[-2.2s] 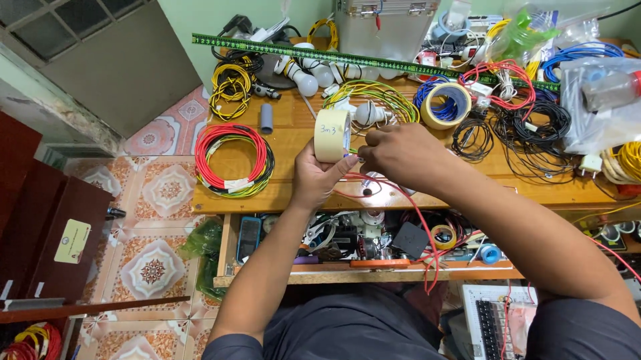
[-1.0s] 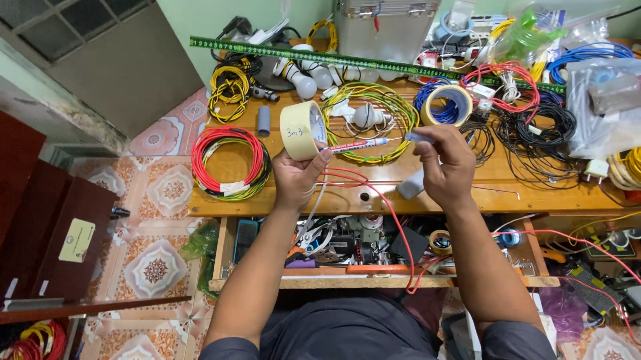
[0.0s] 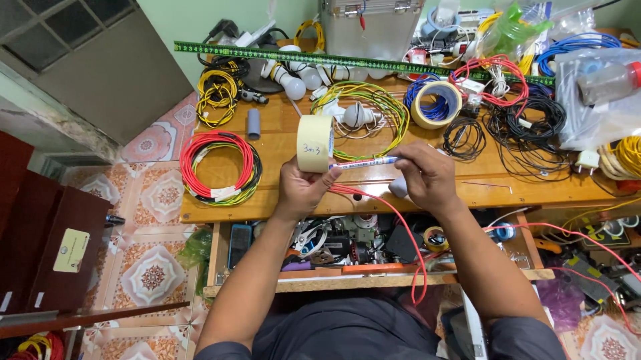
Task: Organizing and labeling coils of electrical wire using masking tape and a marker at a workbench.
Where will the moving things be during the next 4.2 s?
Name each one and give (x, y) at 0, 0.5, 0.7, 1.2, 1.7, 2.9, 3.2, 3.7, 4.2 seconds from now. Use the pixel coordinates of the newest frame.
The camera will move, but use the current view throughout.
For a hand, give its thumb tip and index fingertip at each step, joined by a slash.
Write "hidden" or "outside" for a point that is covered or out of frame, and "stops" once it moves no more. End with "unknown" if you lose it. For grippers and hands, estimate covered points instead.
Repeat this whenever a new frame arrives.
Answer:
masking tape roll with handwritten label: (316, 143) (308, 139) (319, 144) (335, 152) (365, 130) (373, 142) stops
white marker pen: (366, 162) (423, 134) (411, 141) (407, 156) stops
long red wire: (379, 199) (380, 186) (384, 190) (385, 202) (379, 185) (351, 204) (331, 193) (375, 182) (378, 189)
left hand: (338, 168)/(330, 163) (334, 160)/(324, 154) (341, 165)/(332, 161) (351, 172)/(345, 161) (331, 159)/(334, 161) (303, 208)/(327, 189) (278, 211)/(300, 188) (333, 196)/(340, 191) (351, 216)/(360, 218)
right hand: (392, 159)/(386, 155) (431, 149)/(440, 143) (405, 169)/(411, 156) (349, 167)/(348, 154) (375, 156)/(371, 145) (441, 220)/(426, 185) (467, 233)/(461, 215) (385, 252)/(379, 212) (379, 230)/(376, 214)

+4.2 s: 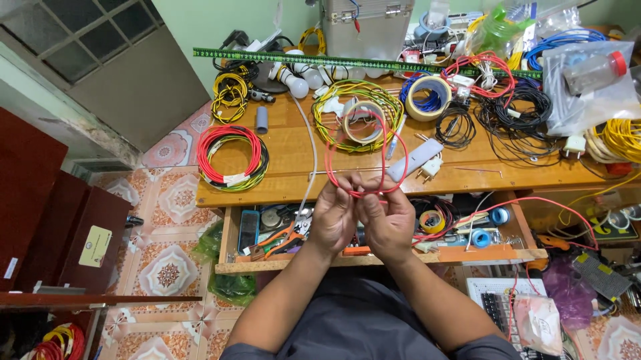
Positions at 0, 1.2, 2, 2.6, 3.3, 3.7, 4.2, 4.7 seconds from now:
long red wire: (366, 160) (366, 176) (361, 183) (362, 188) (359, 197) (357, 201) (350, 207) (354, 208)
left hand: (342, 184)/(350, 186) (340, 187)/(353, 192) (331, 187)/(342, 191) (337, 195)/(347, 199) (346, 200)/(355, 206) (342, 199)/(353, 206) (343, 199)/(356, 207) (342, 196)/(362, 205)
right hand: (367, 196)/(364, 183) (366, 201)/(358, 197) (366, 189)/(369, 186) (394, 175)/(380, 153) (370, 183)/(355, 178) (366, 190)/(353, 183) (362, 196)/(346, 194) (353, 196)/(350, 192)

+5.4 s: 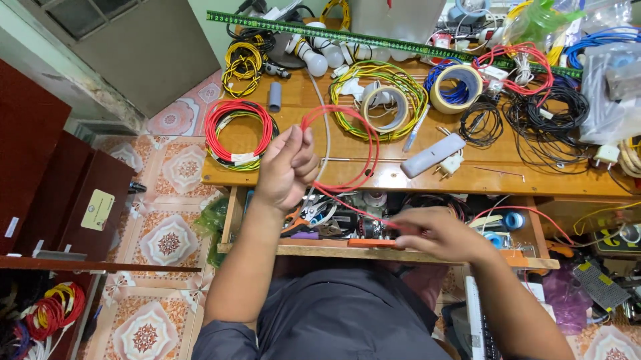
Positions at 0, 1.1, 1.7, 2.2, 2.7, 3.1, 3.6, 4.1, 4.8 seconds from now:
long red wire: (340, 150) (354, 150) (406, 211) (388, 196) (341, 173) (402, 229) (455, 214) (435, 215) (415, 242)
left hand: (296, 126)/(308, 140) (315, 134)/(327, 138) (370, 179)/(382, 186) (348, 163)/(360, 180) (298, 139)/(297, 161) (397, 174)/(384, 196) (474, 171)/(497, 173) (473, 195)/(478, 201) (462, 229)/(471, 239)
right hand: (396, 241)/(386, 226) (409, 241)/(417, 226) (445, 197)/(408, 167) (417, 200)/(400, 158) (469, 230)/(460, 225) (464, 192)/(451, 191) (502, 191)/(502, 180) (466, 240)/(467, 213) (531, 298)/(539, 308)

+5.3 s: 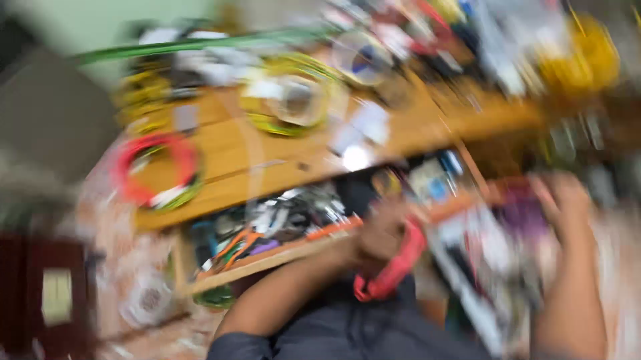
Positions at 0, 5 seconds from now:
long red wire: (393, 262) (222, 284)
right hand: (538, 185)/(542, 183) outside

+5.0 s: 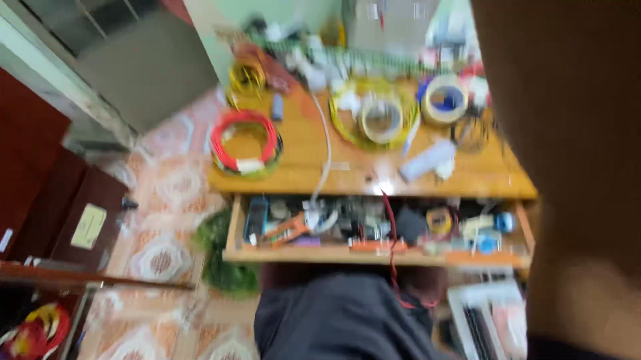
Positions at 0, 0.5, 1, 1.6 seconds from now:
long red wire: (391, 235) (179, 212) (160, 246) (387, 140)
right hand: (42, 107)/(67, 151) outside (227, 237)/(222, 209) (406, 124)/(387, 109)

